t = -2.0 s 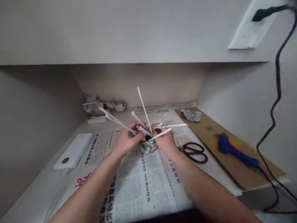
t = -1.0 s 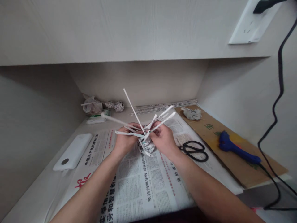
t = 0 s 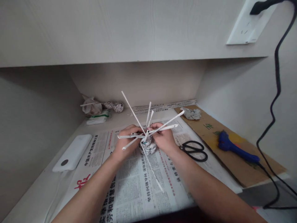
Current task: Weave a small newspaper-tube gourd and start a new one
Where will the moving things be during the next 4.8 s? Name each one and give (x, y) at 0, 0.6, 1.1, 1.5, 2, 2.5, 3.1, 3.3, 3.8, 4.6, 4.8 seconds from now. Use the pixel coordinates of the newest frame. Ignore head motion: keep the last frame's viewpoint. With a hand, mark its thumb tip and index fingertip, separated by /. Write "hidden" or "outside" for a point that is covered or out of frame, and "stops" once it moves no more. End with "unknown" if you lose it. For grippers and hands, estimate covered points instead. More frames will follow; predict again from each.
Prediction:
left hand: (143, 135)/(147, 134) (144, 136)/(148, 136) (142, 135)/(148, 137) (139, 134)/(141, 133) (141, 134)/(143, 130) (141, 130)/(141, 130) (143, 133)/(144, 133) (145, 135)/(146, 135) (143, 133)/(144, 133) stops
right hand: (149, 129)/(149, 129) (148, 130)/(147, 131) (147, 131)/(145, 131) (145, 134)/(143, 132) (150, 135)/(144, 134) (148, 135)/(147, 134) (147, 130)/(147, 129) (147, 129)/(147, 130) (146, 132)/(147, 132) (146, 133)/(148, 134) (145, 139)/(144, 135)

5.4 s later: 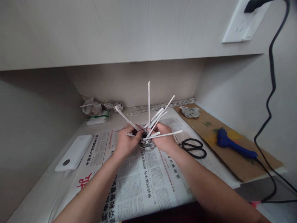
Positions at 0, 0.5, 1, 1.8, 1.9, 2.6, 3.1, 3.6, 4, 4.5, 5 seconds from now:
woven newspaper-tube gourd with loose spokes: (147, 141) (147, 141) (146, 142) (141, 143) (141, 143) (145, 143) (146, 143) (147, 140) stops
left hand: (142, 131)/(143, 130) (142, 131)/(142, 130) (142, 130)/(142, 129) (138, 133)/(141, 130) (139, 134)/(142, 131) (140, 133)/(144, 132) (141, 131)/(143, 131) (143, 131)/(145, 130) (144, 132)/(148, 132) stops
right hand: (149, 130)/(148, 131) (146, 129)/(150, 129) (146, 129)/(148, 129) (142, 146)/(144, 147) (142, 148)/(144, 146) (145, 137)/(145, 133) (149, 133)/(148, 134) (149, 128)/(151, 128) (148, 129)/(151, 129) (149, 130)/(150, 130) (149, 131)/(149, 131)

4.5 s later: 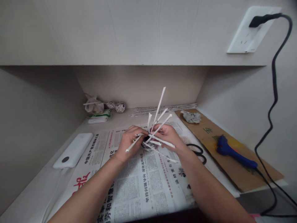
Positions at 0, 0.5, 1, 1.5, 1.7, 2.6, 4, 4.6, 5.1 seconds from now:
left hand: (145, 135)/(149, 135) (146, 136)/(149, 137) (146, 135)/(144, 129) (149, 137)/(147, 136) (150, 138)/(148, 138) (151, 138)/(146, 140) (150, 138)/(151, 138) (144, 136)/(146, 136) (145, 136)/(146, 137)
right hand: (150, 132)/(152, 133) (150, 133)/(150, 133) (151, 135)/(149, 136) (151, 135)/(152, 131) (150, 137)/(152, 135) (153, 141)/(152, 139) (155, 138)/(154, 138) (149, 135)/(149, 138) (151, 137)/(150, 135)

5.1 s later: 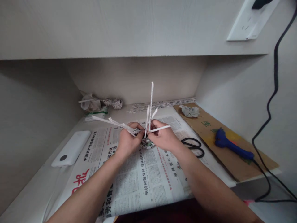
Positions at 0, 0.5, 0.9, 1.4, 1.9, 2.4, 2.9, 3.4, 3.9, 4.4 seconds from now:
woven newspaper-tube gourd with loose spokes: (148, 141) (150, 141) (152, 143) (152, 144) stops
left hand: (143, 132)/(144, 132) (144, 132)/(147, 132) (145, 134)/(149, 134) (146, 135)/(151, 136) (147, 139)/(155, 140) (147, 137)/(151, 139) (148, 137)/(151, 139) (147, 136)/(151, 138) stops
right hand: (149, 133)/(147, 131) (147, 127)/(151, 127) (148, 128)/(151, 127) (149, 128)/(152, 127) (149, 128)/(152, 128) (153, 130)/(149, 127) (148, 130)/(153, 127) (151, 130)/(154, 127) (149, 127)/(151, 126) (153, 134)/(153, 133)

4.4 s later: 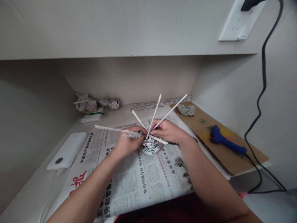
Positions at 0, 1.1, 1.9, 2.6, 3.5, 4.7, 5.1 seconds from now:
woven newspaper-tube gourd with loose spokes: (150, 145) (155, 148) (151, 145) (150, 144) (144, 140) stops
left hand: (145, 135)/(148, 135) (147, 141)/(152, 142) (150, 137)/(147, 127) (147, 135)/(148, 129) (142, 131)/(143, 132) (142, 130)/(141, 130) (142, 141)/(143, 132)
right hand: (150, 133)/(150, 132) (147, 130)/(150, 128) (145, 129)/(147, 126) (147, 128)/(143, 123) (145, 129)/(153, 141) (146, 131)/(144, 130) (145, 131)/(145, 131)

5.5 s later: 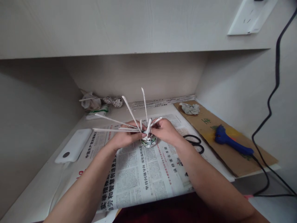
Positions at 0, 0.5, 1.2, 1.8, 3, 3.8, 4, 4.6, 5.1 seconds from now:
left hand: (146, 135)/(147, 131) (147, 129)/(147, 130) (146, 128)/(145, 128) (146, 128)/(145, 130) (145, 126)/(145, 127) (144, 125)/(144, 127) (146, 126)/(144, 128) (147, 128)/(146, 128) (148, 131)/(149, 130)
right hand: (149, 131)/(148, 129) (149, 130)/(148, 129) (150, 129)/(150, 129) (147, 129)/(150, 127) (146, 127)/(149, 127) (146, 124)/(149, 126) (146, 123)/(150, 126) (148, 125)/(151, 126) (149, 125)/(152, 126)

